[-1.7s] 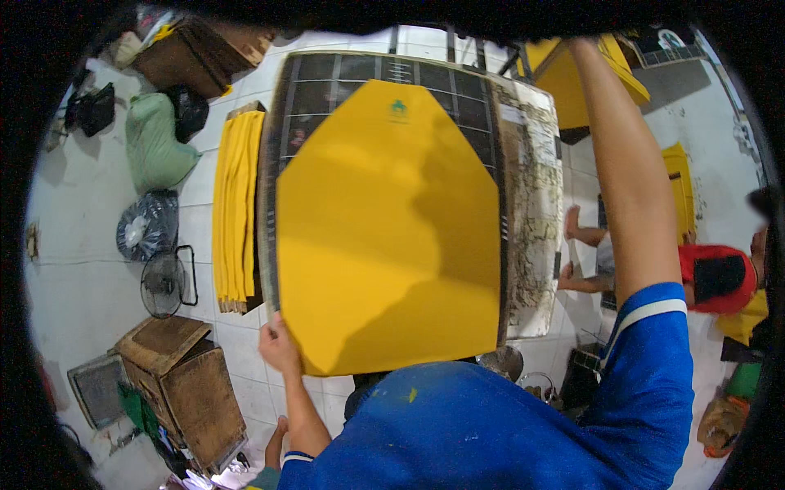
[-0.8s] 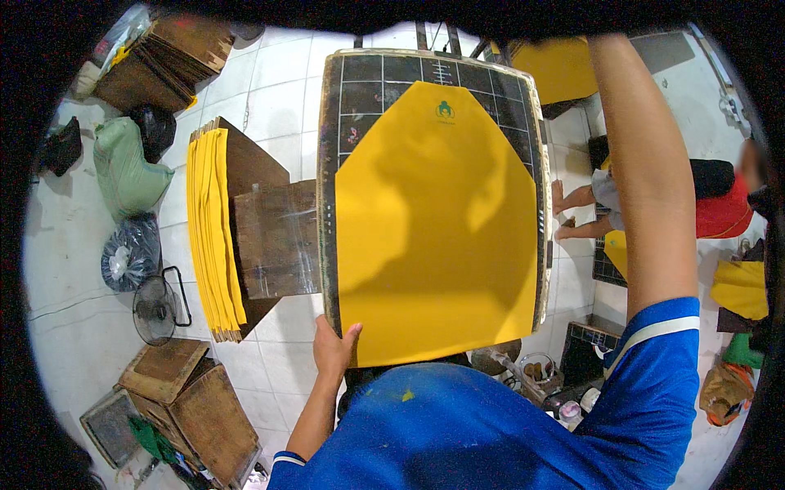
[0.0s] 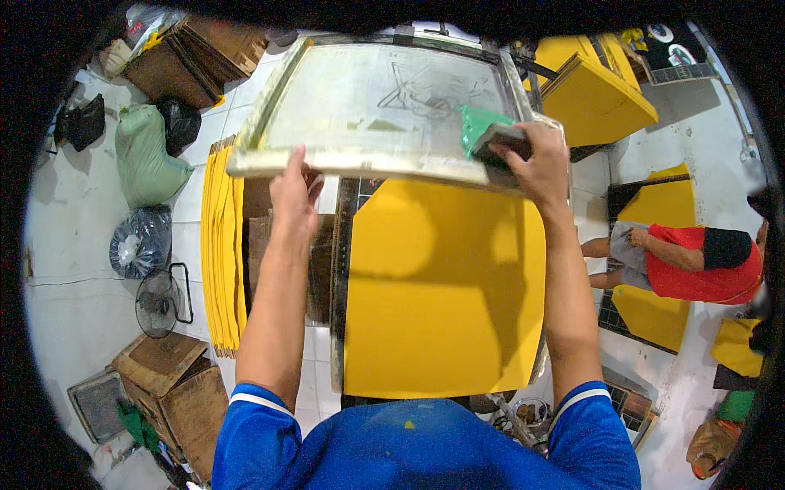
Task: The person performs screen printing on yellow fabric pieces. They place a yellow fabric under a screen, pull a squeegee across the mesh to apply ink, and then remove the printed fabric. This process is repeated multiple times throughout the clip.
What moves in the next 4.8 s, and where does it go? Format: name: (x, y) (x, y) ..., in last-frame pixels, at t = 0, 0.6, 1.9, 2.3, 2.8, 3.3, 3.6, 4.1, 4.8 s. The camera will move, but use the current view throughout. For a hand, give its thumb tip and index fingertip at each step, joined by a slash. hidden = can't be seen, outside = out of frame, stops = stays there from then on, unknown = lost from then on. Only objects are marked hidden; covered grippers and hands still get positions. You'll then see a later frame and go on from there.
screen printing frame: (383, 108) (388, 133) (394, 134) (397, 124) (244, 1) outside outside outside outside
squeegee: (500, 142) (474, 157) (473, 137) (472, 195) hidden hidden hidden hidden outside
gridded board with yellow fabric: hidden hidden hidden hidden hidden hidden hidden (205, 231) (248, 264)
left hand: (295, 143)/(303, 153) (334, 192)/(330, 209) (329, 194)/(333, 199) (329, 194)/(326, 199) (296, 77)/(298, 67) (212, 292)/(219, 300) (213, 293)/(223, 301) (205, 267)/(201, 271) (249, 386)/(267, 391)
right hand: (498, 149)/(515, 129) (489, 164)/(483, 148) (487, 147)/(482, 132) (489, 205)/(481, 185) outside/(586, 1) unknown

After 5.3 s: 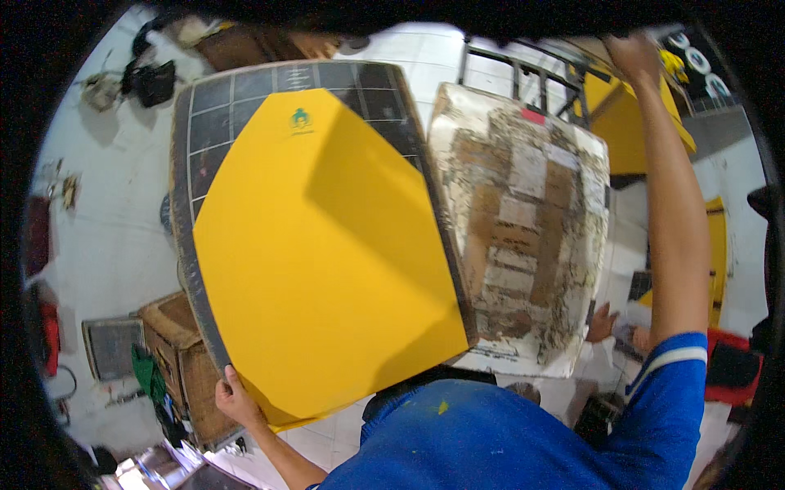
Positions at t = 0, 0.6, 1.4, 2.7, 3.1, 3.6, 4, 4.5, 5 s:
screen printing frame: (583, 47) hidden hidden (459, 135) (458, 136) (460, 133) (460, 129) (452, 97) (482, 44)
squeegee: hidden hidden hidden (529, 136) (529, 141) (532, 170) (527, 134) (572, 146) (607, 95)
gridded board with yellow fabric: (319, 233) (490, 248) (501, 247) (491, 259) stops
left hand: (228, 367)/(239, 383) (387, 333)/(367, 319) (400, 332)/(375, 323) (401, 171)/(387, 187) (399, 173)/(393, 189) (399, 168)/(394, 179) (397, 170)/(399, 176) (395, 116)/(400, 121) (292, 184)/(286, 185)
right hand: (598, 28)/(617, 19) (584, 20)/(610, 29) outside/(619, 8) (540, 142)/(538, 128) (543, 149)/(536, 134) (545, 180)/(542, 167) (539, 144)/(533, 132) (562, 136)/(583, 120) unknown

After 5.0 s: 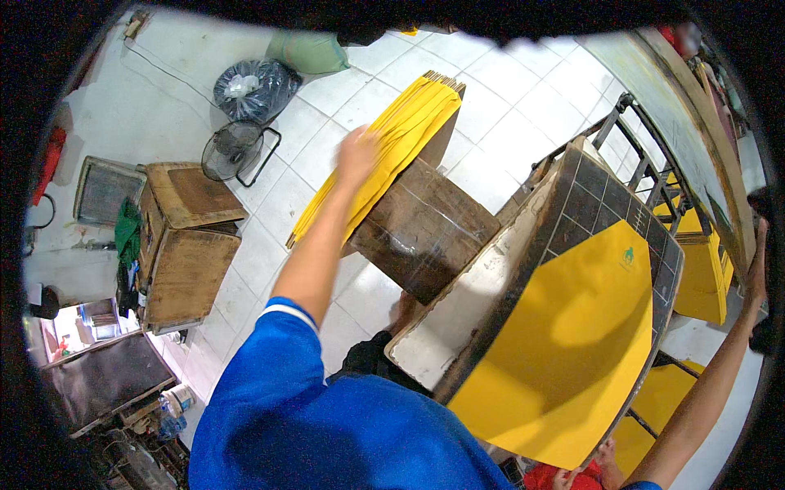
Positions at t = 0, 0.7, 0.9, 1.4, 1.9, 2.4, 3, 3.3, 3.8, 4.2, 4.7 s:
screen printing frame: (654, 147) (688, 118) (695, 142) (687, 128) (722, 217) hidden hidden hidden (633, 157) (571, 190) (571, 191)
squeegee: (710, 272) (760, 246) (770, 240) (761, 229) (750, 239) hidden hidden hidden (702, 266) (608, 265) (622, 233)
gridded board with yellow fabric: hidden (358, 131) (342, 120) (392, 193) (395, 221) (528, 310) (535, 310) (538, 306) (561, 312) stops
left hand: (388, 139)/(379, 135) (334, 162)/(326, 165) (308, 138)/(298, 143) (296, 286)/(298, 299) (227, 310)/(232, 327) (404, 325)/(388, 315) (413, 344)/(402, 319) (414, 343)/(399, 319) (573, 164)/(562, 138) (502, 192)/(472, 194) (501, 193)/(482, 202)

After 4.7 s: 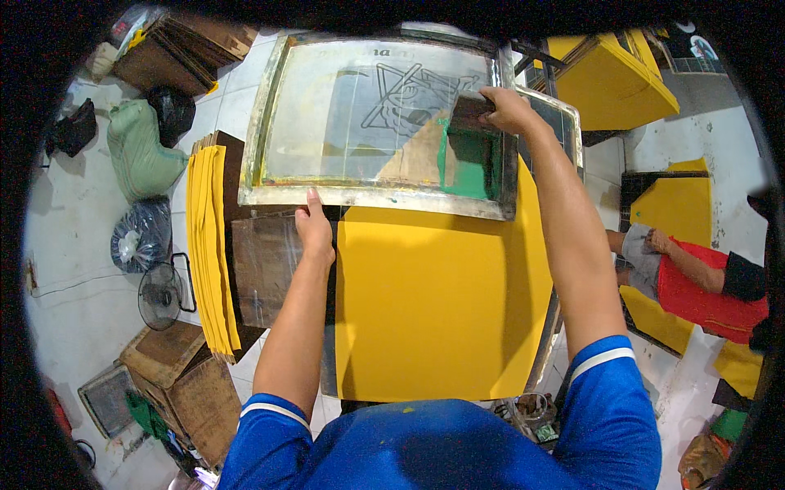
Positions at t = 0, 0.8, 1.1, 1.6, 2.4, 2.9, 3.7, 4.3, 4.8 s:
screen printing frame: (383, 120) (381, 122) (380, 117) (367, 120) outside outside outside (558, 26) hidden
squeegee: (473, 110) (480, 163) (474, 113) (483, 188) hidden hidden outside hidden hidden
gridded board with yellow fabric: hidden hidden hidden hidden hidden (204, 234) (241, 259) (294, 269) (438, 248)
left hand: (309, 190)/(312, 205) (309, 191)/(317, 201) (308, 192)/(311, 195) (296, 191)/(307, 193) (207, 286)/(214, 290) (204, 278)/(201, 283) (243, 387)/(260, 394) (223, 414)/(230, 418) (343, 378)/(319, 364)
right hand: (487, 119)/(481, 98) (498, 182)/(490, 162) (492, 122)/(483, 104) (508, 196)/(501, 169) unknown

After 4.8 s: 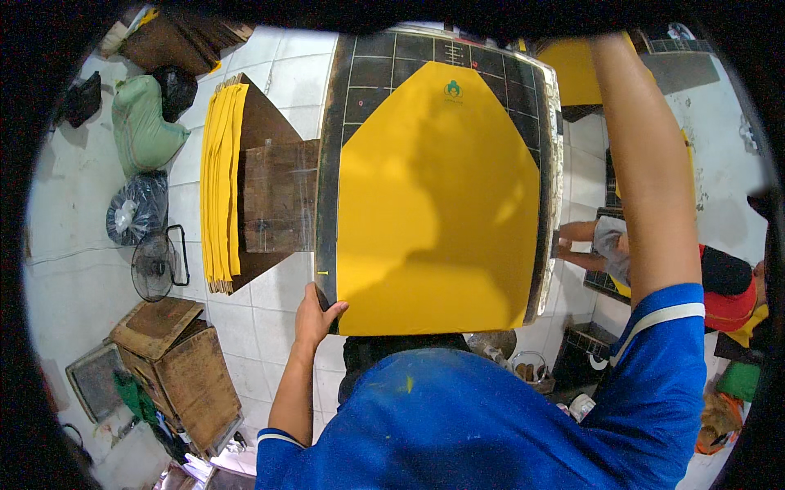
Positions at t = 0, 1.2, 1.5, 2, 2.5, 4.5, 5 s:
screen printing frame: hidden outside (380, 38) (384, 67) (387, 69) hidden hidden
squeegee: hidden hidden (483, 71) (464, 102) (466, 60) hidden hidden
left hand: (344, 304)/(319, 291) (330, 160)/(315, 144) (309, 83)/(314, 89) (329, 120)/(320, 141) (329, 121)/(327, 138) (242, 96)/(234, 92) (212, 219)/(217, 226)
right hand: outside outside (485, 75)/(497, 60) (481, 107)/(473, 94) (482, 65)/(477, 54) unknown

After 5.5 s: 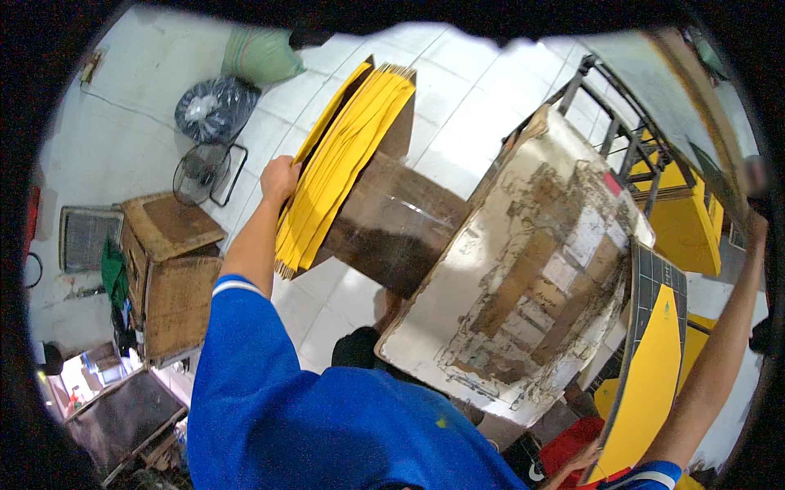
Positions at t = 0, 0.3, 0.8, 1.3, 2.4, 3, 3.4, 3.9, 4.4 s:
screen printing frame: (681, 104) (670, 98) (642, 75) (704, 181) hidden hidden hidden (607, 113) (542, 164)
squeegee: hidden (750, 172) (742, 176) (739, 201) hidden hidden hidden (709, 215) (588, 228)
gridded board with yellow fabric: (319, 132) (268, 168) (332, 201) (367, 224) (516, 295) (522, 287) (525, 285) (536, 287) (536, 287)
left hand: (301, 162)/(293, 166) (217, 182)/(210, 188) (272, 314)/(285, 328) (220, 325)/(223, 347) (397, 345)/(378, 328) (405, 339)/(384, 320) (408, 337)/(384, 320) (499, 192)/(480, 159) (463, 167)/(447, 174)
right hand: (749, 168)/(752, 170) (747, 162)/(754, 169) (736, 161)/(743, 168) (730, 177)/(735, 186) (738, 171)/(739, 189) (744, 166)/(746, 186) (750, 161)/(755, 179) (696, 207)/(713, 213) (593, 240)/(599, 228)

